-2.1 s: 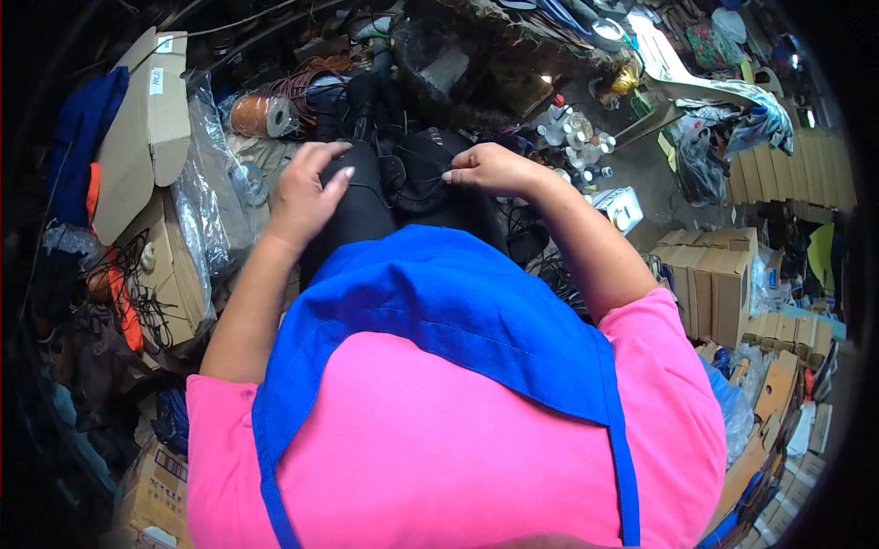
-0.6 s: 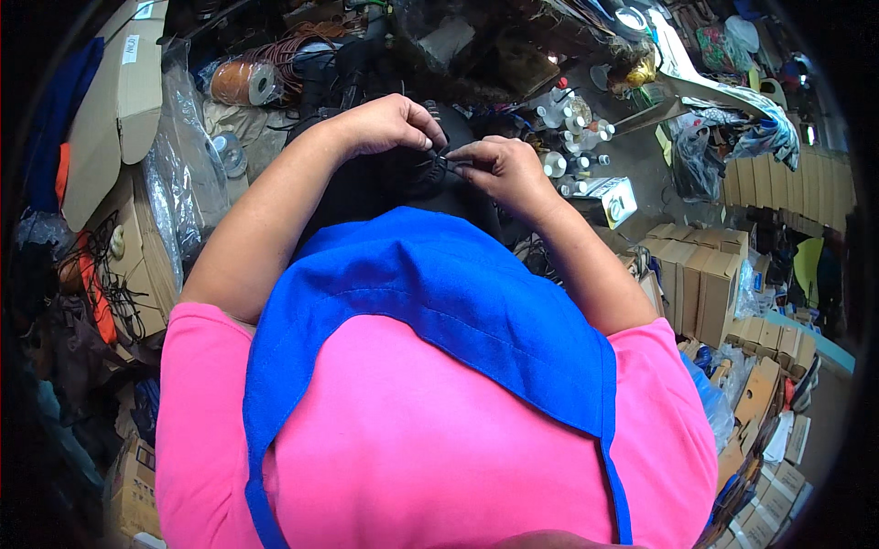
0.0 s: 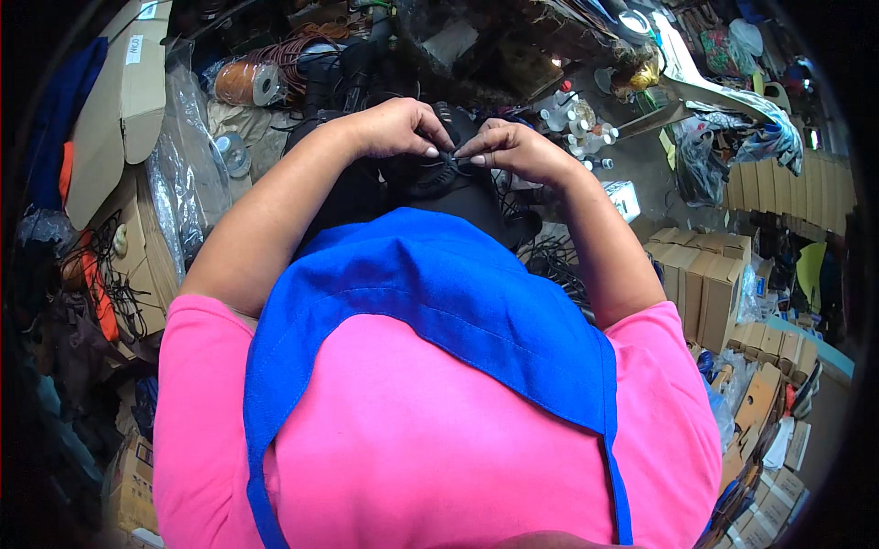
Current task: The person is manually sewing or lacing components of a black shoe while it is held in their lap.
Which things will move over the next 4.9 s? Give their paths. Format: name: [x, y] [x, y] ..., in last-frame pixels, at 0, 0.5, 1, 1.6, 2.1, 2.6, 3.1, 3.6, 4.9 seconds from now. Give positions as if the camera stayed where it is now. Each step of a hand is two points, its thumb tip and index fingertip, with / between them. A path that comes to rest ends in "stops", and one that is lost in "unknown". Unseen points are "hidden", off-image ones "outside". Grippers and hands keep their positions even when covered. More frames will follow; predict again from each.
metal sewing needle: [455, 158] [449, 160] [445, 165] [407, 175] [430, 163] [427, 163] [429, 160] [426, 162] hidden
black thread: hidden hidden hidden [331, 146] [456, 181] [457, 182] [455, 180] [315, 158] [465, 177]
left hand: [432, 157]/[448, 149] [430, 161]/[443, 153] [427, 167]/[438, 159] [378, 184]/[398, 163] [400, 164]/[410, 157] [402, 165]/[412, 154] [405, 165]/[422, 155] [419, 175]/[421, 158] [419, 171]/[424, 161]
right hand: [474, 165]/[459, 156] [469, 168]/[460, 158] [456, 172]/[445, 162] [462, 198]/[447, 169] [469, 178]/[450, 164] [469, 167]/[449, 162] [463, 176]/[446, 164] [449, 175]/[442, 161] [487, 200]/[491, 195]

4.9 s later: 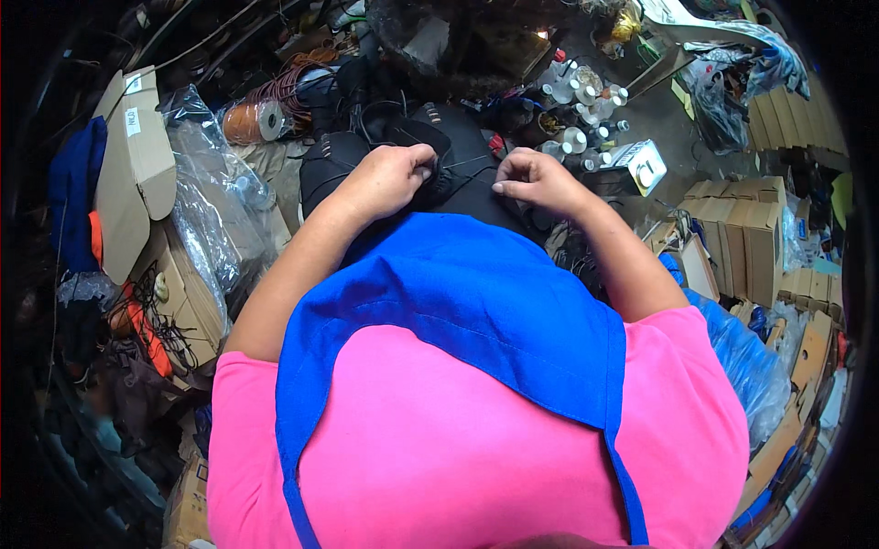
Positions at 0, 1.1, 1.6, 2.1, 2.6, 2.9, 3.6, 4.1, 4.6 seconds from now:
black leather shoe: [431, 162] [412, 162] [412, 162] [412, 162] [425, 179] [429, 180] [431, 185] [422, 160] [418, 161]
metal sewing needle: hidden hidden hidden hidden [451, 151] [447, 169] hidden hidden hidden
black thread: [470, 170] [417, 176] [422, 186] [360, 188] [446, 165] [445, 174] [460, 180] [472, 184] [414, 148]
left hand: [424, 174]/[426, 164] [317, 207]/[324, 198] [349, 194]/[358, 205] [90, 311]/[82, 307] [429, 162]/[431, 141] [433, 167]/[435, 157] [430, 185]/[452, 171] [401, 187]/[393, 158] [247, 122]/[283, 127]
right hand: [497, 189]/[500, 182] [528, 160]/[517, 156] [485, 105]/[469, 120] [672, 194]/[671, 187] [471, 151]/[463, 143] [463, 172]/[456, 164] [472, 172]/[461, 167] [524, 148]/[519, 154] [578, 184]/[585, 189]

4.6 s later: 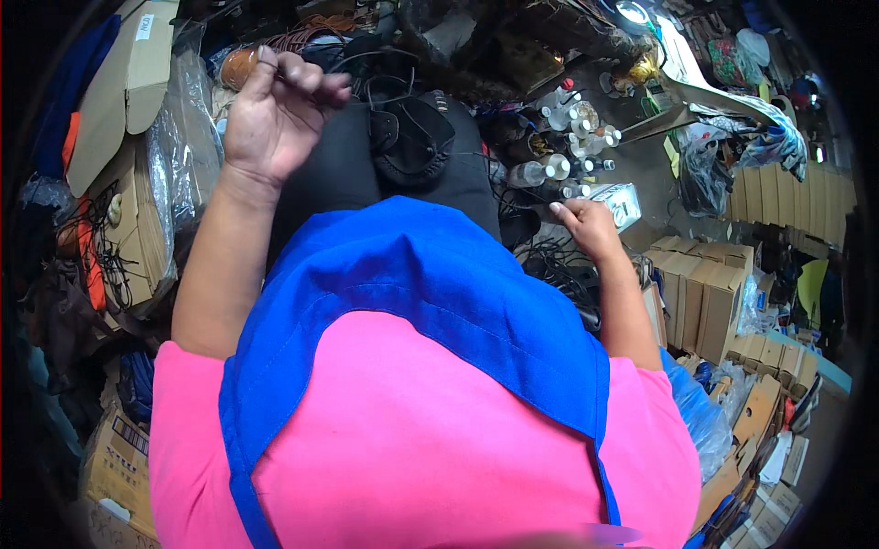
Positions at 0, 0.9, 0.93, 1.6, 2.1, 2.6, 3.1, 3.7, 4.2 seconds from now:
black leather shoe: [411, 140] [411, 140] [411, 140] [416, 164] stops
black thread: [412, 124] [404, 143] [403, 144] [423, 150] [442, 157] [441, 156] [441, 156] [453, 163] [462, 169]
left hand: [260, 47]/[294, 60] [224, 101]/[232, 115] [226, 120]/[232, 130] [432, 139]/[434, 126] [429, 141]/[437, 136] [422, 141]/[438, 138] [420, 142]/[440, 140] [427, 148]/[439, 140] [426, 155]/[442, 147]
right hand: [559, 206]/[563, 213] [564, 222]/[565, 232] [566, 222]/[563, 233] [453, 166]/[462, 162] [471, 162]/[458, 148] [468, 159]/[459, 147] [464, 164]/[456, 150] [459, 156]/[451, 147] [467, 163]/[451, 155]

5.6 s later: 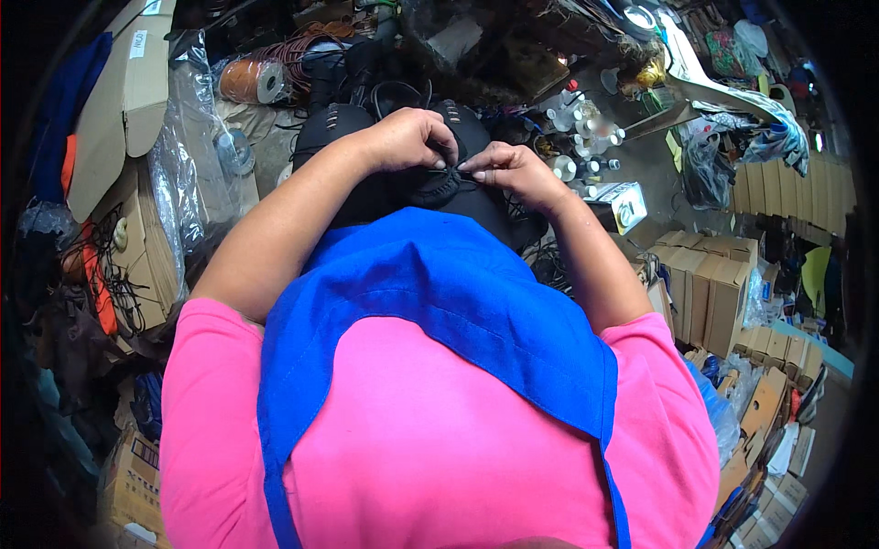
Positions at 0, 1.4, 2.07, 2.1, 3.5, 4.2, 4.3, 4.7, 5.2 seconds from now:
black leather shoe: [427, 173] [431, 157] [433, 158] [433, 158] [436, 148] [436, 146] [437, 146] [421, 152] [421, 152]
metal sewing needle: [459, 170] [440, 168] [434, 167] [435, 166] hidden hidden hidden [306, 170] hidden
black thread: [467, 185] [323, 154] [322, 154] [322, 153] [465, 169] [455, 168] [447, 165] [415, 168] [414, 172]
left hand: [436, 169]/[453, 160] [414, 176]/[428, 167] [420, 174]/[428, 160] [421, 174]/[427, 160] [426, 166]/[424, 161] [413, 167]/[419, 164] [415, 170]/[421, 167] [294, 173]/[299, 167] [339, 194]/[341, 188]
right hand: [477, 180]/[463, 169] [480, 176]/[461, 169] [469, 181]/[458, 165] [467, 181]/[457, 165] [501, 152]/[501, 140] [491, 170]/[484, 163] [481, 173]/[471, 171] [530, 175]/[529, 174] [480, 173]/[473, 173]

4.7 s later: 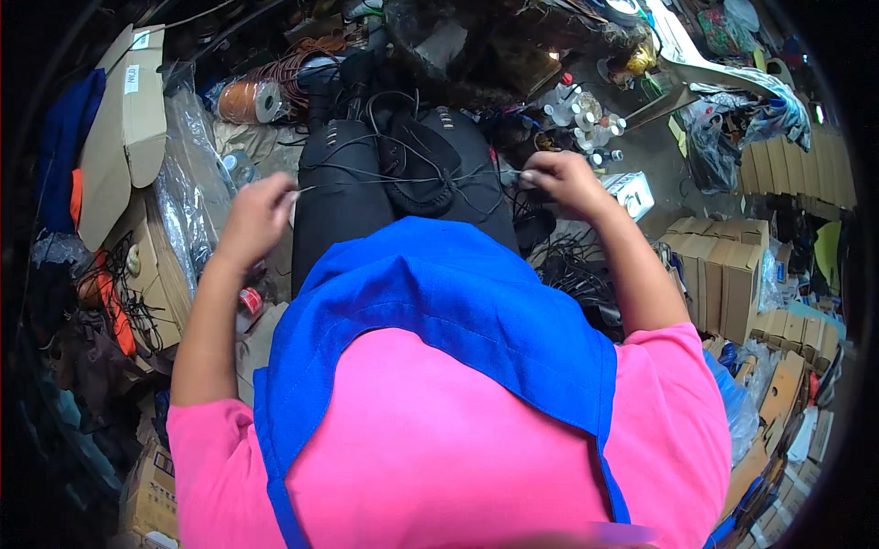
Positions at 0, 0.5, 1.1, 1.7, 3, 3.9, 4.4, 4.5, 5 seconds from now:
black leather shoe: [418, 165] [418, 165] [418, 165] [422, 188] [423, 183] [409, 164] [409, 164] [409, 164] [382, 145]
metal sewing needle: [306, 189] hidden hidden [448, 176] [429, 146] hidden hidden hidden hidden
black thread: [412, 178] [409, 185] [411, 176] [447, 182] [437, 186] [445, 183] [461, 180] [462, 182] [371, 182]
left hand: [295, 192]/[299, 187] [337, 212]/[340, 206] [259, 173]/[260, 141] [433, 178]/[435, 167] [426, 170]/[424, 147] [288, 85]/[289, 133] [247, 113]/[255, 119] [296, 98]/[283, 98] [320, 114]/[304, 111]
right hand: [528, 176]/[526, 175] [475, 179]/[470, 179] [572, 201]/[562, 188] [466, 175]/[459, 168] [454, 192]/[454, 181] [568, 215]/[580, 223] [598, 162]/[602, 141] [542, 141]/[538, 103] [435, 203]/[442, 179]

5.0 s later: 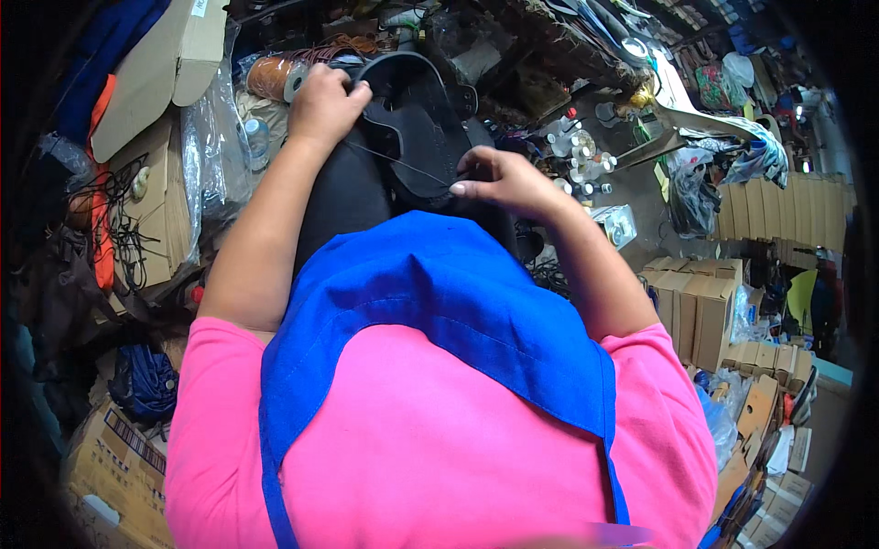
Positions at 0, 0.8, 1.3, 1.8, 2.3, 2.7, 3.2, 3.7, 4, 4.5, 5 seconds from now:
black leather shoe: [416, 130] [357, 123] [403, 132] [446, 141] [435, 146] [436, 145] [432, 174] stops
black thread: [398, 162] [369, 163] [397, 162] [440, 175] [336, 165] [485, 201] [471, 202] [469, 199] [466, 198] [472, 200] [477, 200]
left hand: [366, 91]/[348, 86] [282, 98]/[267, 100] [340, 101]/[326, 96] [419, 125]/[408, 102] [430, 213]/[435, 192] [433, 200]/[432, 182] [452, 162]/[458, 155] [447, 165]/[462, 161] [446, 165]/[461, 162] [450, 168]/[463, 161] [444, 172]/[463, 164]
right hand: [456, 189]/[463, 172] [412, 168]/[432, 180] [448, 174]/[468, 189] [471, 166]/[488, 182] [466, 185]/[482, 187] [507, 200]/[528, 210] [501, 190]/[488, 176] [492, 193]/[482, 180] [488, 193]/[478, 176] [488, 182]/[478, 172] [488, 182]/[474, 176]

